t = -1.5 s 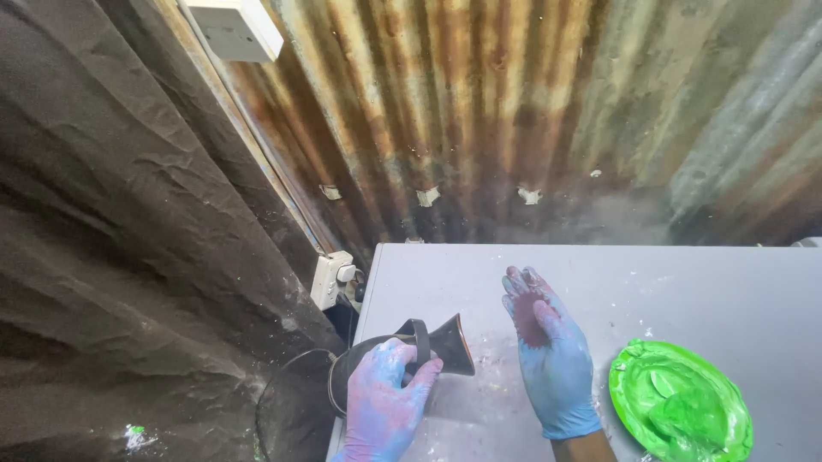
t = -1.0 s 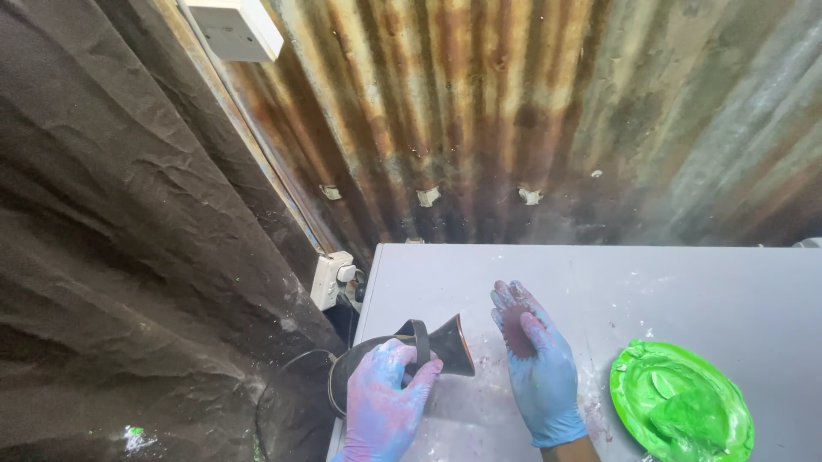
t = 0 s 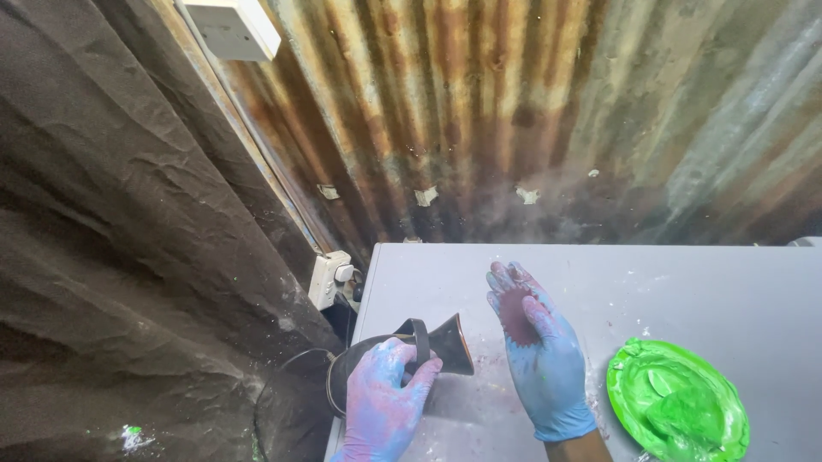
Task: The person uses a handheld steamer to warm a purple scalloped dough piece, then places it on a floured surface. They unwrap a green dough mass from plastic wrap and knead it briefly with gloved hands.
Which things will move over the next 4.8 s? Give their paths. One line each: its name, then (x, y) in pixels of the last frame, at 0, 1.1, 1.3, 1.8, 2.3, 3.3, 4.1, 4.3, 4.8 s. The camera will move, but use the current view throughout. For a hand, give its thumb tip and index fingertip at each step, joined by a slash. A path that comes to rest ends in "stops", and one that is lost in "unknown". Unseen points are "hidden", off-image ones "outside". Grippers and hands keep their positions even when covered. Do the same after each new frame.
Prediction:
purple scalloped dough piece: (516, 317) (521, 329) (517, 331) (515, 335) (514, 337) (500, 339) (497, 342) (498, 337) (500, 350)
right hand: (527, 301)/(513, 267) (532, 312)/(517, 282) (526, 316)/(513, 285) (526, 318)/(510, 289) (529, 318)/(509, 293) (533, 302)/(489, 298) (529, 303)/(484, 302) (532, 298)/(486, 297) (533, 312)/(485, 308)

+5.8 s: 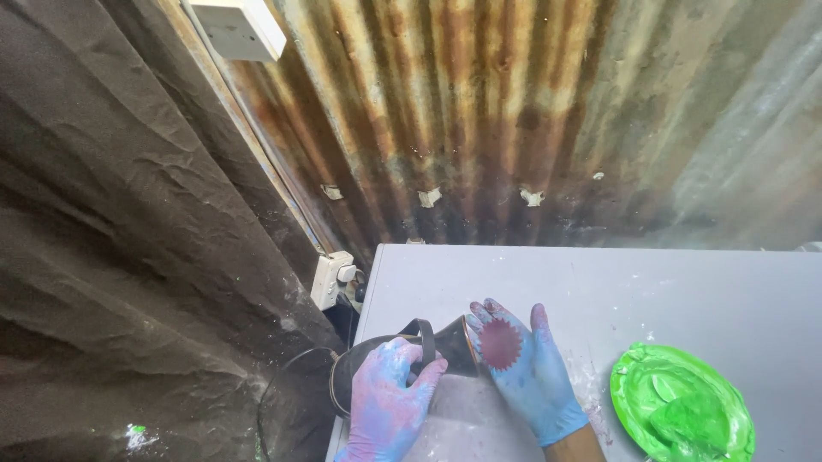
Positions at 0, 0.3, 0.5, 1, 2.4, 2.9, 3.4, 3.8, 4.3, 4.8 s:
purple scalloped dough piece: (498, 344) (500, 352) (500, 358) (504, 357) (515, 324) (516, 331) (510, 316) (510, 348) (507, 375) (500, 374)
right hand: (537, 307)/(489, 304) (536, 314)/(486, 309) (540, 320)/(488, 314) (547, 320)/(494, 313) (577, 299)/(517, 276) (578, 310)/(519, 284) (568, 293)/(513, 269) (567, 321)/(510, 299) (553, 338)/(495, 326) (537, 327)/(481, 333)

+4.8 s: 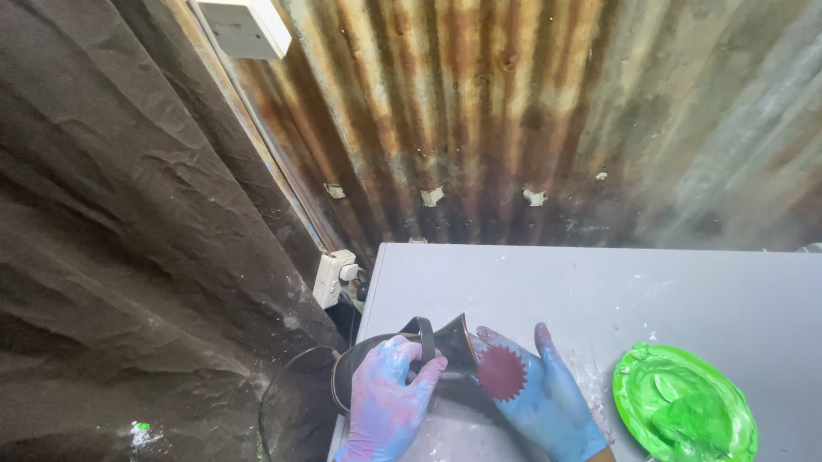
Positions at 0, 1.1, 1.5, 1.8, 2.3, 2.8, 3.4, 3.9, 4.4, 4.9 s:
black steamer with orange nozzle: (406, 358) (403, 361) (403, 361) (401, 358) (398, 357) (400, 359) (391, 343) (403, 310) (401, 317) (425, 334)
purple scalloped dough piece: (501, 373) (502, 330) (496, 328) (499, 333) (506, 354) (492, 364) (526, 366) (537, 368) (535, 362) (544, 346)
left hand: (440, 361)/(420, 371) (437, 364)/(429, 375) (436, 364)/(431, 374) (434, 362)/(423, 379) (424, 357)/(417, 374) (428, 359)/(414, 379) (375, 322)/(377, 319) (372, 272)/(374, 283) (369, 281)/(382, 286) (439, 317)/(429, 342)
right hand: (538, 327)/(482, 332) (553, 310)/(506, 286) (541, 309)/(501, 285) (550, 312)/(503, 286) (560, 325)/(504, 307) (527, 317)/(471, 319) (592, 335)/(521, 314) (607, 342)/(535, 319) (604, 333)/(533, 312) (608, 320)/(545, 296)

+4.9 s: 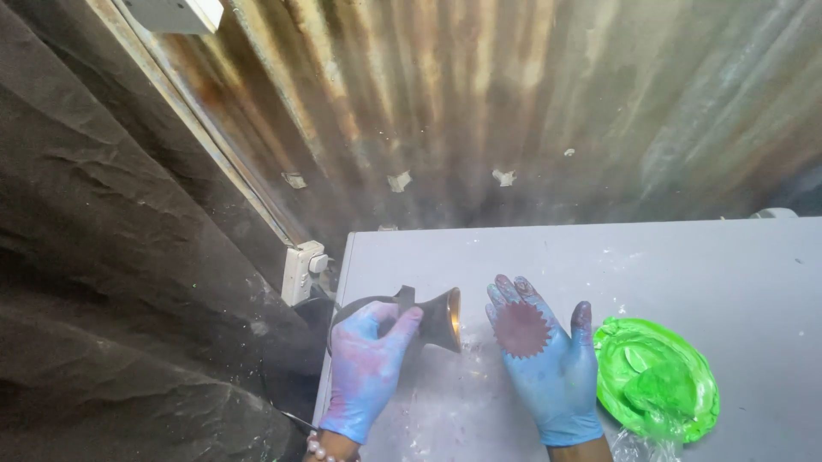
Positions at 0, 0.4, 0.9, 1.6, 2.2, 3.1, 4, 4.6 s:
purple scalloped dough piece: (521, 330) (502, 317) (519, 333) (505, 336) (510, 307) (504, 316) (503, 328) (502, 309)
left hand: (415, 308)/(405, 335) (429, 315)/(423, 338) (422, 311)/(418, 329) (424, 310)/(419, 332) (424, 310)/(422, 324) (419, 309)/(416, 329) stops
right hand: (583, 300)/(521, 280) (560, 286)/(501, 266) (585, 302)/(520, 278) (558, 307)/(503, 287) (572, 278)/(513, 258) (561, 283)/(504, 267) (562, 296)/(502, 277) (566, 278)/(504, 257)

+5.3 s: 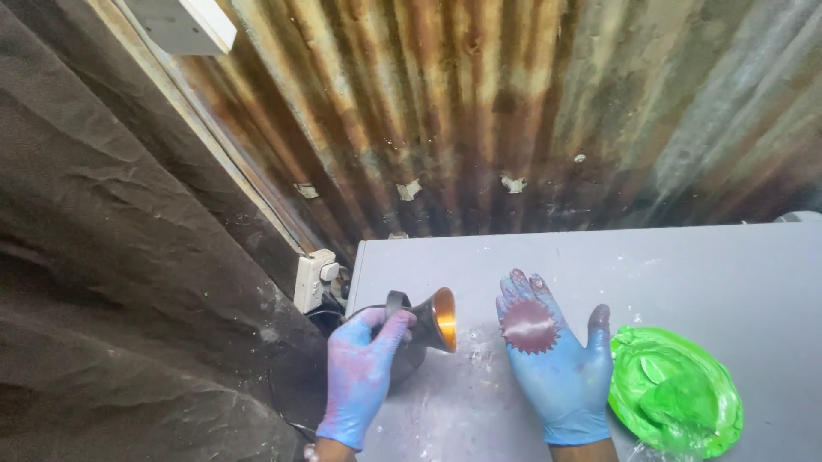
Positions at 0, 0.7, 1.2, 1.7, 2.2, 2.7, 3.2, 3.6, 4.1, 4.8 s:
black steamer with orange nozzle: (405, 334) (384, 288) stops
purple scalloped dough piece: (529, 327) (557, 378) (537, 381) (548, 388) (545, 377) (546, 388) (534, 379) (529, 376) (522, 391) (552, 394)
left hand: (406, 316)/(413, 325) (349, 259)/(366, 263) (431, 314)/(343, 282) (426, 303)/(345, 279) (425, 303)/(341, 288) (426, 316)/(339, 294) (479, 366)/(489, 364) (487, 355)/(510, 358) (487, 361)/(509, 365) (511, 362)/(544, 374)
right hand: (600, 300)/(536, 276) (632, 355)/(558, 322) (607, 352)/(534, 324) (620, 358)/(546, 333) (613, 348)/(541, 326) (603, 351)/(540, 338) (585, 345)/(527, 330) (576, 338)/(529, 322) (577, 351)/(530, 337) (620, 375)/(576, 355)

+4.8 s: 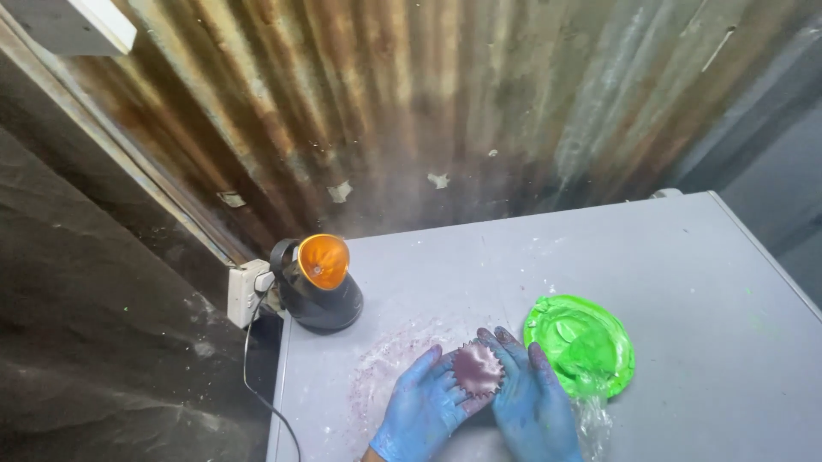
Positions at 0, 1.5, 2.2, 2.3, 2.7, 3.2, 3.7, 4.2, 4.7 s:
purple scalloped dough piece: (478, 370) outside outside outside outside outside outside outside outside
left hand: (441, 346)/(471, 354) outside outside outside outside outside outside outside outside
right hand: (532, 343)/(497, 332) outside outside outside outside outside outside outside outside

